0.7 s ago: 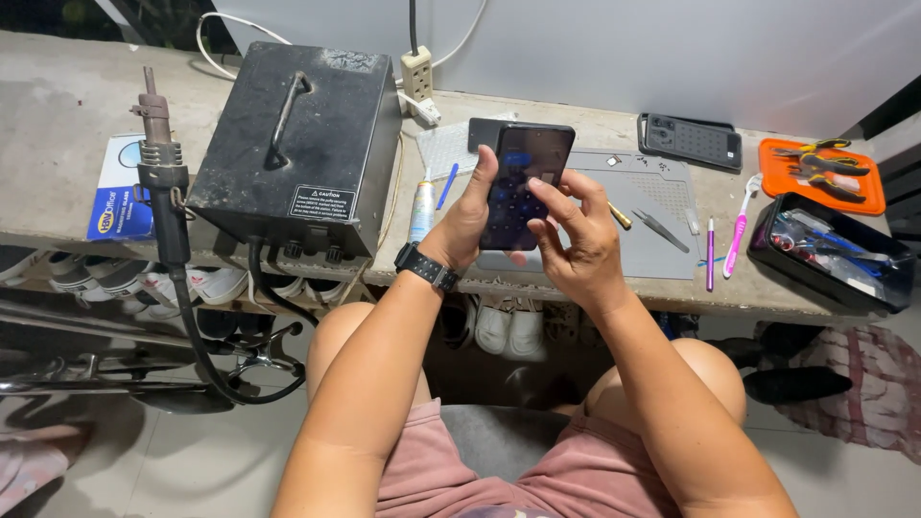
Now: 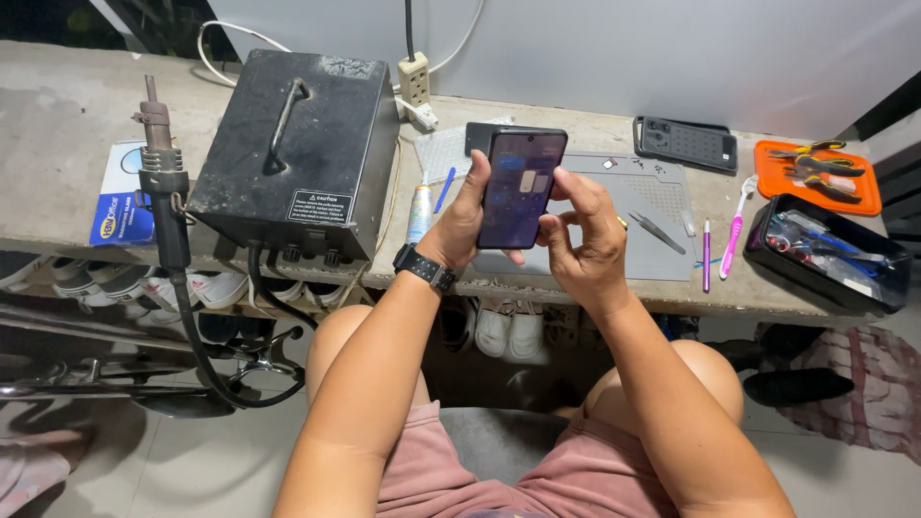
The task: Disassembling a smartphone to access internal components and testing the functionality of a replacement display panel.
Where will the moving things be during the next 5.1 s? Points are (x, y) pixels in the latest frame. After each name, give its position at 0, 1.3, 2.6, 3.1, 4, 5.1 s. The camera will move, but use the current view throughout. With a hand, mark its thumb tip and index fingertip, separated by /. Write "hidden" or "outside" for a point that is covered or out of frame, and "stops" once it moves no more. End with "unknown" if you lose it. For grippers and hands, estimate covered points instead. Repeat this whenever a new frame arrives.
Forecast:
black smartphone with lit screen: (520, 189) (515, 183) (482, 166) (497, 178) (511, 184) (518, 187)
left hand: (478, 141)/(557, 179) (471, 148)/(540, 168) (419, 128)/(534, 160) (442, 139)/(538, 176) (472, 145)/(533, 162) (472, 133)/(548, 170)
right hand: (545, 213)/(562, 167) (503, 243)/(563, 160) (560, 201)/(566, 166) (559, 204)/(556, 180) (520, 224)/(528, 183) (542, 209)/(549, 169)

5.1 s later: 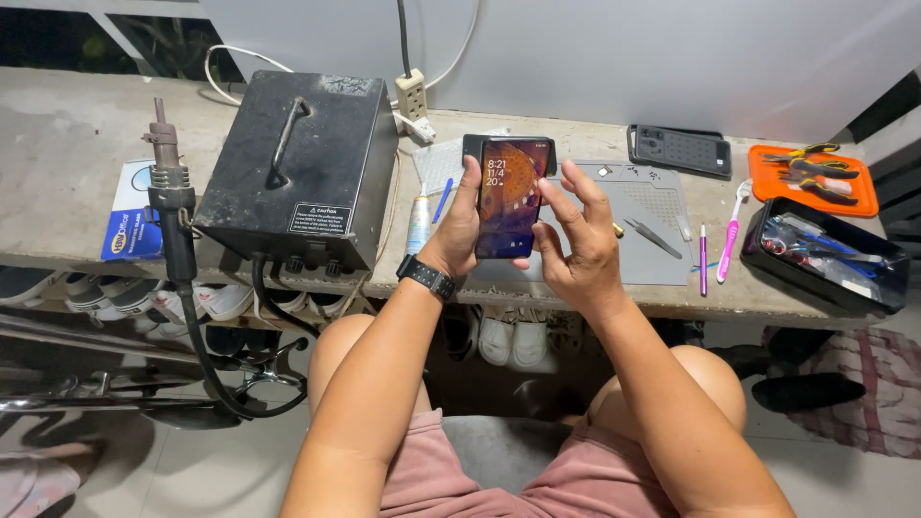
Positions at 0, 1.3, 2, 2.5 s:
left hand: (466, 148)/(541, 182) (458, 145)/(540, 189) (454, 138)/(537, 200) (454, 147)/(545, 191)
right hand: (537, 220)/(542, 181) (518, 232)/(521, 187) (534, 225)/(549, 174) (538, 223)/(545, 181)

